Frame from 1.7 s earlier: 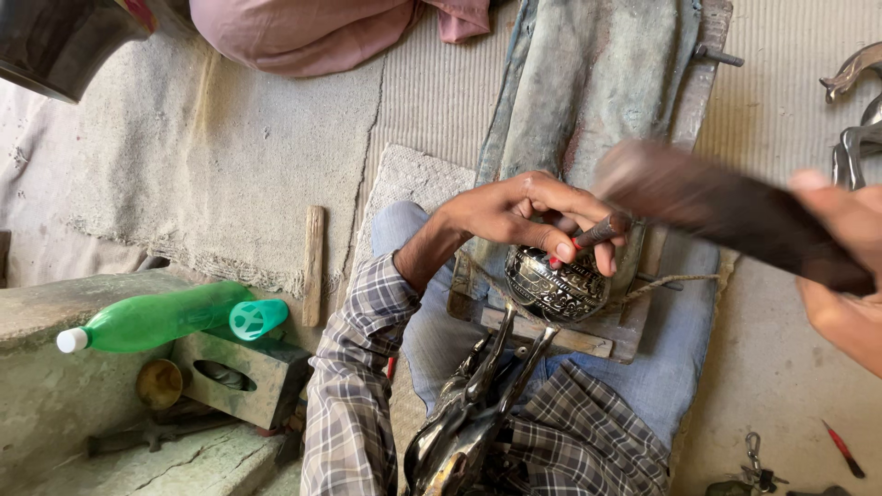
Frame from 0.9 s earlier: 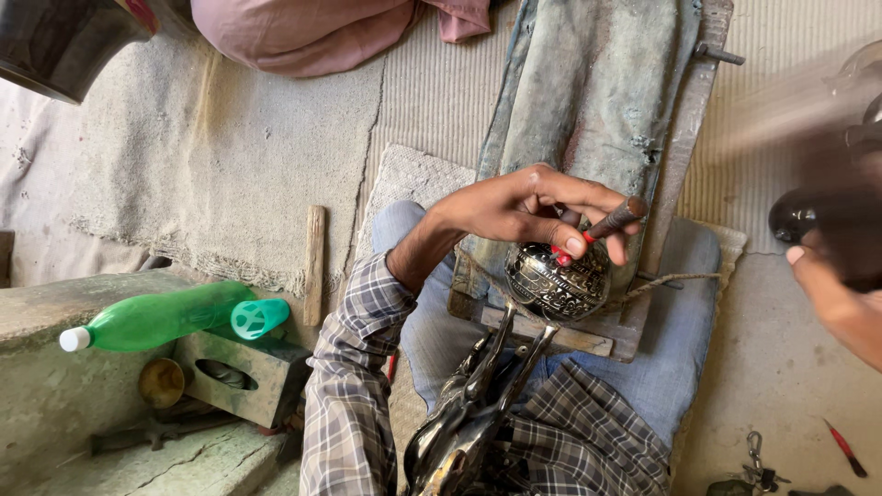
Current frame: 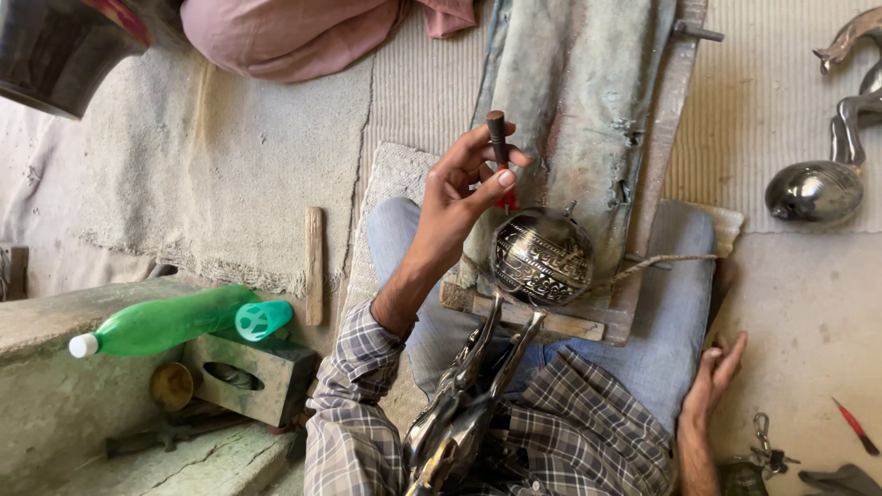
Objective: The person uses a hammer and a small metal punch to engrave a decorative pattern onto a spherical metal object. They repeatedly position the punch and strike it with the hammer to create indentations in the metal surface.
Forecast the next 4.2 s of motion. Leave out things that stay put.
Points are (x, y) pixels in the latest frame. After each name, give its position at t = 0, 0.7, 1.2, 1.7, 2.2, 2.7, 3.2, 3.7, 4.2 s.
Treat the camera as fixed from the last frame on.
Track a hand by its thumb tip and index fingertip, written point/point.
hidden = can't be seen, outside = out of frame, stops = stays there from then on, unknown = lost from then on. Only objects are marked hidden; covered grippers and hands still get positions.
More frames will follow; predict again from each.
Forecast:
dark wooden mallet stick: (719, 292) (719, 292) (719, 292) (719, 292) (719, 292) (716, 295) (814, 315) (829, 317) (848, 375)
small metal punch with red band: (502, 157) (389, 195) (467, 304) (434, 301) (407, 268) (525, 212) (585, 260) (599, 268) (605, 273)
metal deer figurine with engraved ball base: (491, 364) (481, 368) (494, 397) (518, 421) (539, 418) stops
left hand: (514, 177)/(508, 125) (404, 209)/(397, 181) (481, 305)/(491, 307) (447, 300)/(449, 304) (407, 280)/(419, 276) (530, 248)/(536, 210) (571, 274)/(601, 243) (577, 283)/(614, 255) (578, 288)/(623, 261)
right hand: (722, 327)/(763, 308) (361, 482)/(398, 478) outside/(444, 490) outside (624, 465)/(626, 463) (692, 358)/(704, 325) (796, 356)/(800, 319) (713, 370)/(761, 360) (768, 344)/(792, 345)

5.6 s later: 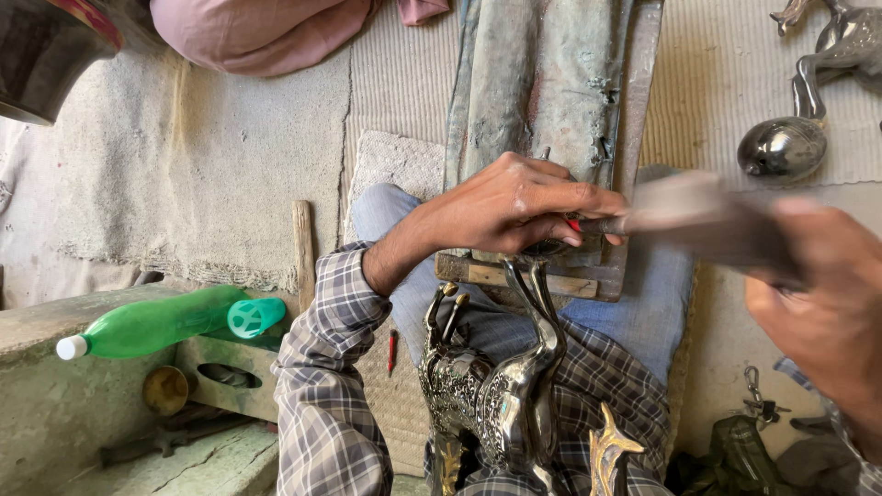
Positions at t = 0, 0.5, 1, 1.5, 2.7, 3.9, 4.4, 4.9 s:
dark wooden mallet stick: (717, 231) (748, 221) (784, 208) (857, 286) (787, 224) (841, 202) (880, 242) (687, 226)
small metal punch with red band: (601, 225) (606, 223) (619, 217) (605, 227) (611, 227) (622, 218) (586, 222) (592, 225)
right hand: (756, 254)/(788, 211) (769, 264)/(788, 201) (753, 255)/(832, 172) (793, 268)/(812, 232) (803, 255)/(815, 224) (796, 253)/(822, 222) (800, 256)/(825, 233) (766, 257)/(755, 175)

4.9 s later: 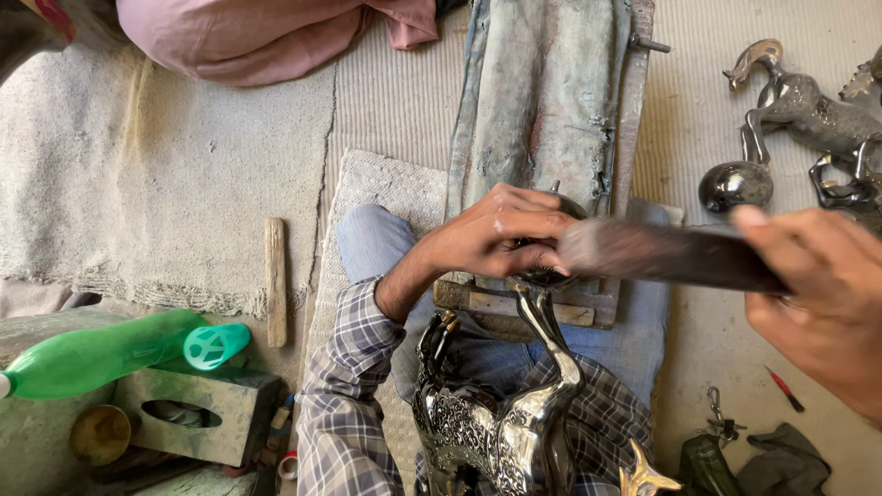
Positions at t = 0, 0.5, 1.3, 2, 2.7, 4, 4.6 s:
dark wooden mallet stick: (675, 256) (799, 223) (766, 231) (723, 242) (729, 281) (676, 280) (690, 270)
small metal punch with red band: (587, 253) (591, 256) (592, 253) (558, 226) (605, 246) (605, 258) (612, 254)
left hand: (564, 274)/(596, 244) (567, 269)/(600, 241) (569, 266)/(604, 237) (555, 243)/(580, 212) (581, 262)/(627, 228) (556, 252)/(633, 238) (573, 262)/(643, 232)
right hand: (736, 285)/(734, 213) (773, 272)/(792, 219) (782, 265)/(781, 207) (701, 286)/(744, 239) (641, 330)/(689, 302) (679, 316)/(722, 295) (696, 310)/(735, 282)

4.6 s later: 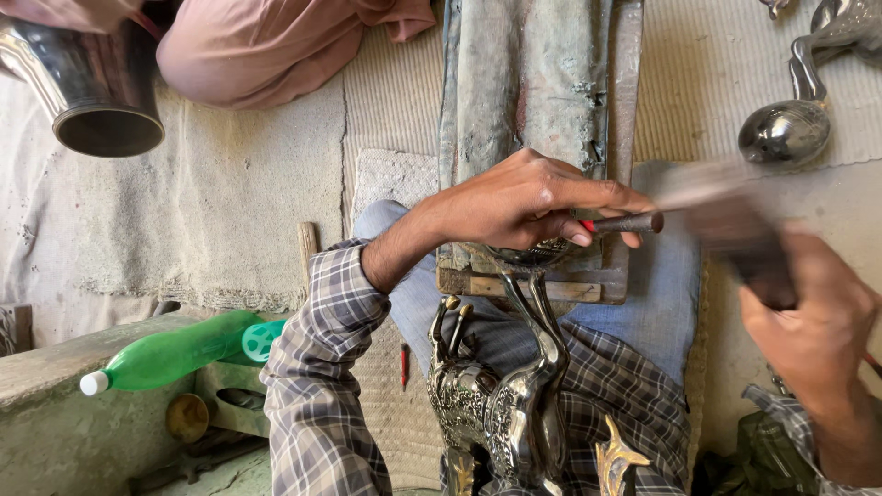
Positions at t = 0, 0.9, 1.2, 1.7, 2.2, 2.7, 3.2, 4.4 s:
dark wooden mallet stick: (733, 231) (697, 144) (642, 116) (600, 175) (603, 151) (614, 172) (631, 113) (708, 344)
small metal punch with red band: (620, 223) (521, 199) (527, 206) (524, 209) (521, 211) (528, 218) (527, 204) (533, 395)
left hand: (581, 236)/(650, 197) (540, 224)/(517, 177) (538, 227)/(523, 188) (535, 227)/(520, 204) (538, 223)/(521, 204) (538, 219)/(519, 191) (543, 219)/(525, 191) (597, 345)/(577, 317)
right hand: (743, 276)/(787, 241) (713, 219)/(748, 127) (720, 190)/(683, 104) (743, 181)/(616, 132) (748, 182)/(629, 129) (783, 169)/(654, 118) (776, 163)/(661, 97) (808, 186)/(718, 146)

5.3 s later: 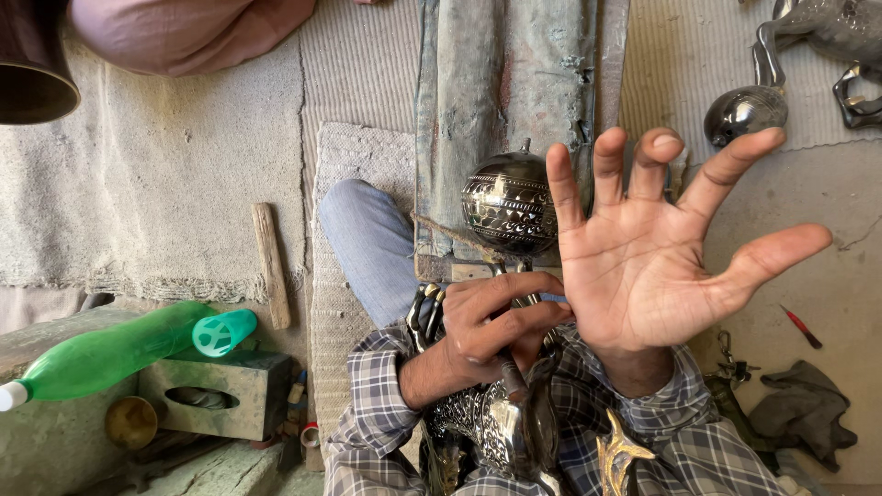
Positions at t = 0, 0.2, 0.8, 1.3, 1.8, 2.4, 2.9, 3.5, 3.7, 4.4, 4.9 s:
dark wooden mallet stick: (692, 323) (692, 323) (692, 323) (692, 323) (692, 323) (678, 334) (673, 338) (818, 169) (793, 109) (613, 148) (621, 61)
small metal punch with red band: (510, 373) (510, 376) (525, 393) (538, 407) (546, 385) (501, 275) (469, 197) (488, 188) (488, 194) (500, 203) (491, 189)
left hand: (556, 313)/(560, 303) (556, 328)/(567, 304) (565, 337)/(569, 306) (565, 332)/(590, 323) (590, 357)/(582, 294) (542, 310)/(537, 262) (460, 210)/(468, 179) (512, 205)/(477, 160) (512, 209)/(471, 160) (515, 209)/(492, 180) (514, 207)/(479, 171)
right hand: (816, 226)/(753, 141) (817, 232)/(754, 155) (786, 197)/(725, 135) (794, 197)/(729, 154) (747, 173)/(686, 124) (822, 184)/(759, 160) (689, 338)/(675, 293) (736, 242)/(765, 194) (718, 212)/(725, 168) (712, 166)/(652, 91) (765, 139)/(651, 104)

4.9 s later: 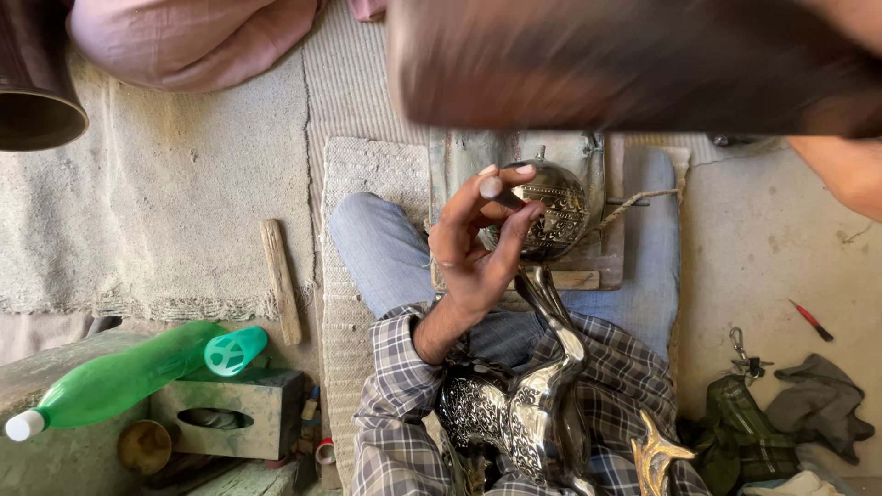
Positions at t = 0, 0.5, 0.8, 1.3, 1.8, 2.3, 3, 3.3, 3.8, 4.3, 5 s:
dark wooden mallet stick: (634, 66) (606, 127) (617, 146) (622, 117) (619, 113) (582, 137) (559, 112) (571, 121) (563, 116) (568, 103) (738, 149)
small metal punch with red band: (504, 196) (504, 196) (512, 202) (509, 195) (483, 187) (493, 201) (480, 193) (479, 191) (481, 188) (485, 187) (546, 207)
left hand: (526, 212)/(492, 178) (526, 209)/(496, 178) (527, 209)/(497, 174) (528, 207)/(498, 176) (506, 204)/(464, 164) (514, 210)/(470, 174) (507, 205)/(458, 170) (506, 205)/(462, 170) (509, 204)/(461, 166) (511, 205)/(471, 166) (547, 226)/(557, 187)
right hand: (774, 136)/(661, 106) (762, 135)/(622, 83) (787, 123)/(644, 91) (773, 123)/(637, 76) (790, 117)/(659, 61) (729, 117)/(595, 76) (727, 104)/(592, 60) (724, 106)/(585, 65) (738, 98)/(589, 56) (723, 98)/(588, 46) (737, 234)/(773, 154)

